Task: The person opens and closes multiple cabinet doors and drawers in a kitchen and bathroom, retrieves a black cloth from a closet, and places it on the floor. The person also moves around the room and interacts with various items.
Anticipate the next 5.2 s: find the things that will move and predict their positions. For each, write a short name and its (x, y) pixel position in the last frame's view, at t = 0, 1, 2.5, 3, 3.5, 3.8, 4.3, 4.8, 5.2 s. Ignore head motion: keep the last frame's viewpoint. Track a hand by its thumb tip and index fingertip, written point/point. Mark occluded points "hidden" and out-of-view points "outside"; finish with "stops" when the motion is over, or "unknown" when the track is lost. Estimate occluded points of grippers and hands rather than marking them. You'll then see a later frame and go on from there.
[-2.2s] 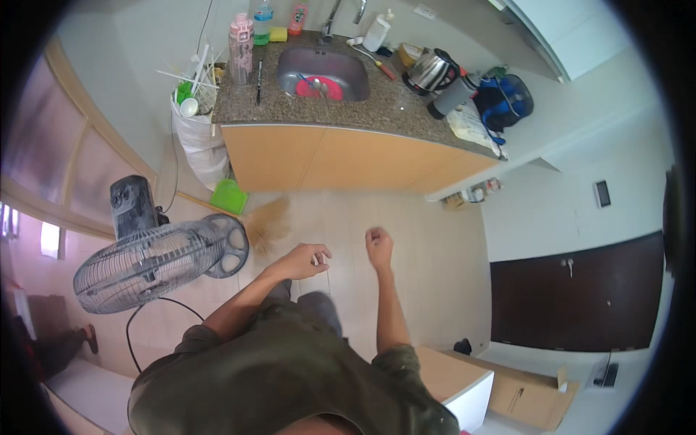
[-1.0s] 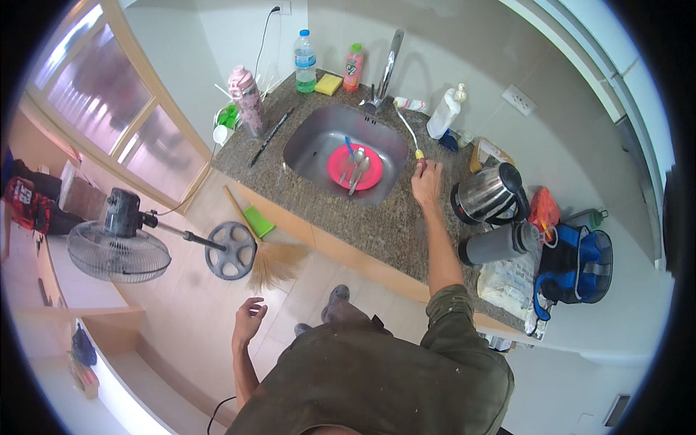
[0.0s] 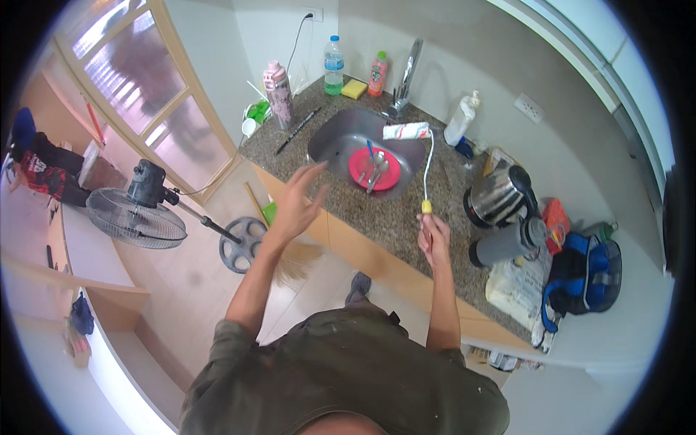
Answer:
small paint roller with red handle: (427, 171) (414, 149) (184, 374) (193, 325) (226, 313) (256, 339) (176, 402) (121, 395) (111, 381)
left hand: (327, 190)/(324, 167) (388, 187)/(396, 168) (221, 369)/(212, 358) (219, 330)/(217, 315) (240, 331)/(241, 328) (286, 366)/(282, 363) (206, 399)/(202, 397) (145, 391)/(142, 389) (133, 387)/(131, 386)
right hand: (428, 217)/(419, 219) (415, 205)/(417, 211) (291, 337)/(286, 328) (298, 286)/(292, 292) (354, 308)/(352, 309) (362, 290)/(363, 292) (316, 281)/(320, 282) (232, 300)/(235, 299) (257, 298)/(265, 298)

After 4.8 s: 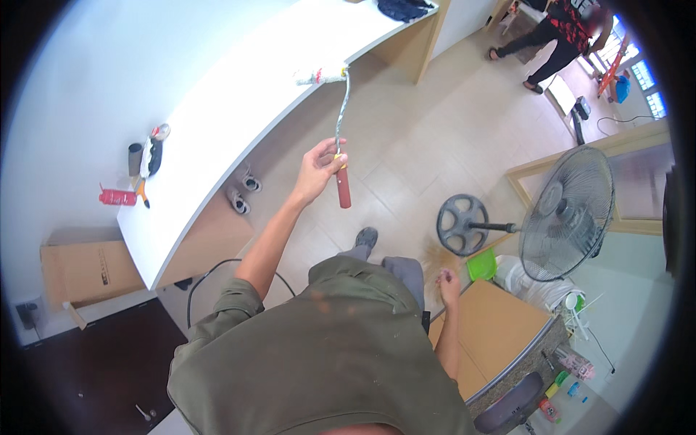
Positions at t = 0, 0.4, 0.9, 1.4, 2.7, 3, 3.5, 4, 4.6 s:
small paint roller with red handle: (340, 122) (338, 76) (344, 52) (334, 51) hidden hidden hidden hidden hidden
left hand: (345, 158)/(344, 143) (330, 98)/(329, 90) (323, 69)/(326, 64) (316, 63)/(319, 60) (466, 49)/(457, 54) (509, 48)/(503, 53) (533, 43)/(530, 43) (572, 80)/(569, 79) (594, 102)/(590, 100)
right hand: (442, 272)/(440, 271) (432, 282)/(430, 289) (459, 149)/(458, 154) (460, 162)/(460, 167) (544, 85)/(542, 88) (556, 85)/(555, 88) (566, 105)/(563, 107) (615, 125)/(613, 127) (629, 138)/(627, 139)

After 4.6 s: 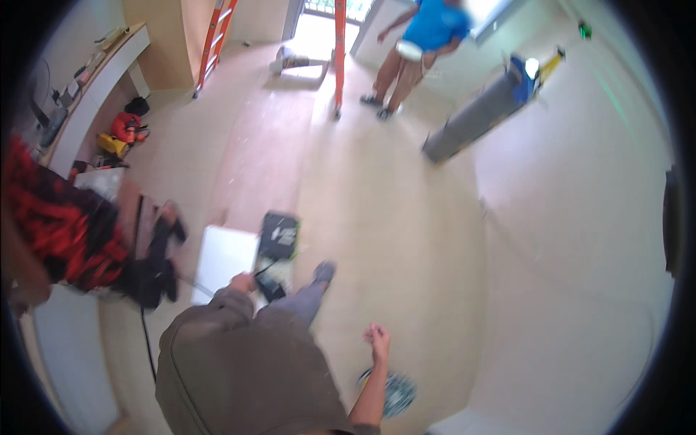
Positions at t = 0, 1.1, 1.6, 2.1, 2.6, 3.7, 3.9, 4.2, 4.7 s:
white drawer holding dark items: hidden (70, 137) (70, 137) (70, 137) (63, 150) (77, 136) (70, 130) (70, 134) (69, 145)
left hand: (253, 286)/(248, 281) (242, 199)/(248, 208) (152, 145)/(153, 155) (84, 136)/(83, 141) (61, 150)/(61, 165) (65, 145)/(66, 167) stops
right hand: (373, 326)/(370, 326) (315, 84)/(318, 84) (179, 85)/(179, 89) (95, 127)/(94, 132) (89, 134)/(87, 138) (95, 131)/(95, 134) (89, 124)/(89, 127) (64, 137)/(61, 142) (69, 137)/(62, 143)

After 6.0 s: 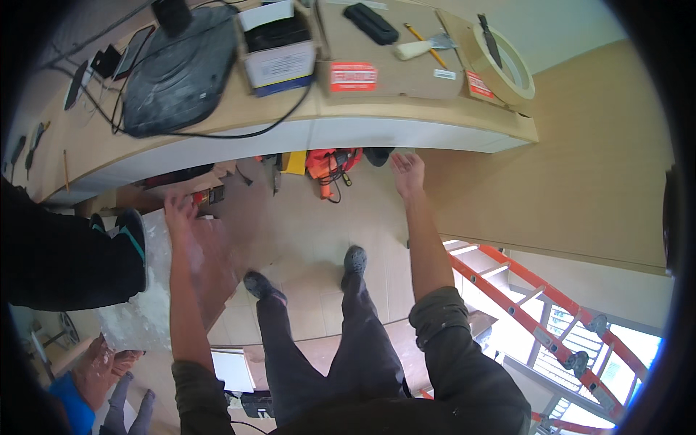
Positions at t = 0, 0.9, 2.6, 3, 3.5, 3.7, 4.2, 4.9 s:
white drawer holding brown cloth: (405, 135) (419, 149) (413, 247) (427, 241) (417, 181) (413, 146) (412, 135) hidden
left hand: (181, 204)/(175, 195) (363, 206)/(356, 202) (387, 205)/(401, 162) (396, 205)/(403, 167) (367, 284)/(363, 271) (363, 335)/(349, 321) (376, 405)/(362, 403) (405, 387)/(412, 384)
right hand: (412, 153)/(404, 153) (433, 160)/(406, 157) (429, 237)/(417, 229) (418, 252)/(418, 243) (426, 190)/(423, 191) (432, 159)/(432, 153) (390, 265)/(389, 260) (357, 348)/(356, 345)

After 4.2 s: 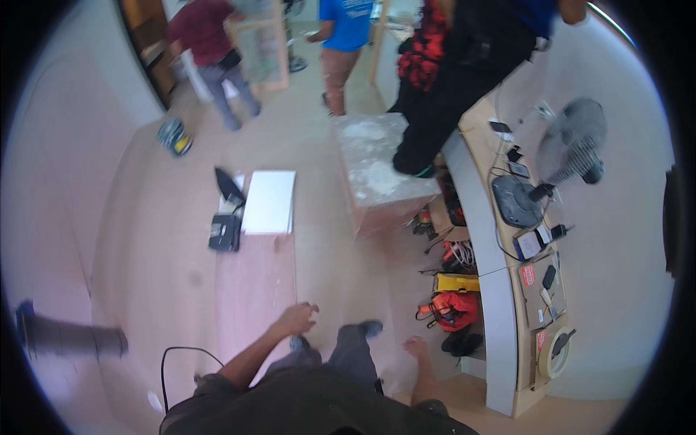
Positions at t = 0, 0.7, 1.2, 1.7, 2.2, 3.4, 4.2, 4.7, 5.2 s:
left hand: (314, 326)/(316, 314) (269, 368)/(268, 376) (250, 369)/(258, 378) (205, 379)/(210, 383) (181, 392)/(187, 392) unknown
right hand: (406, 345)/(407, 345) (353, 318)/(352, 318) (282, 270)/(283, 268) (204, 292)/(209, 291) (145, 296)/(147, 292) (124, 433)/(124, 431) outside outside outside

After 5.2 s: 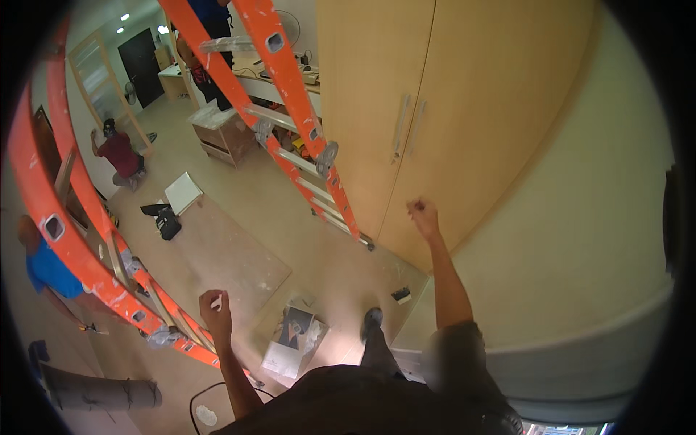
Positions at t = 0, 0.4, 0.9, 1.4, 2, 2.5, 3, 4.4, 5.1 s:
right wooden wardrobe door: (489, 125) (487, 112) (478, 108) (483, 131) (565, 204) (542, 241) (525, 262) (556, 257) (544, 221)
left wooden wardrobe door with lock: (370, 98) (370, 98) (370, 98) (370, 98) (370, 98) (369, 88) (366, 108) (368, 82) (358, 57)
left hand: (226, 293)/(221, 291) (290, 259)/(283, 253) (348, 219)/(345, 212) (375, 202)/(376, 195) (404, 115)/(395, 103) (404, 117)/(399, 117) (404, 120)/(400, 117) (404, 125)/(401, 117) (398, 127)/(395, 123)
right hand: (409, 206)/(410, 208) (414, 132)/(422, 128) (405, 137)/(414, 136) (417, 183)/(419, 184) (473, 266)/(469, 266) (489, 284)/(485, 283) (494, 292)/(491, 291) (501, 300)/(499, 300) (479, 238)/(479, 241)

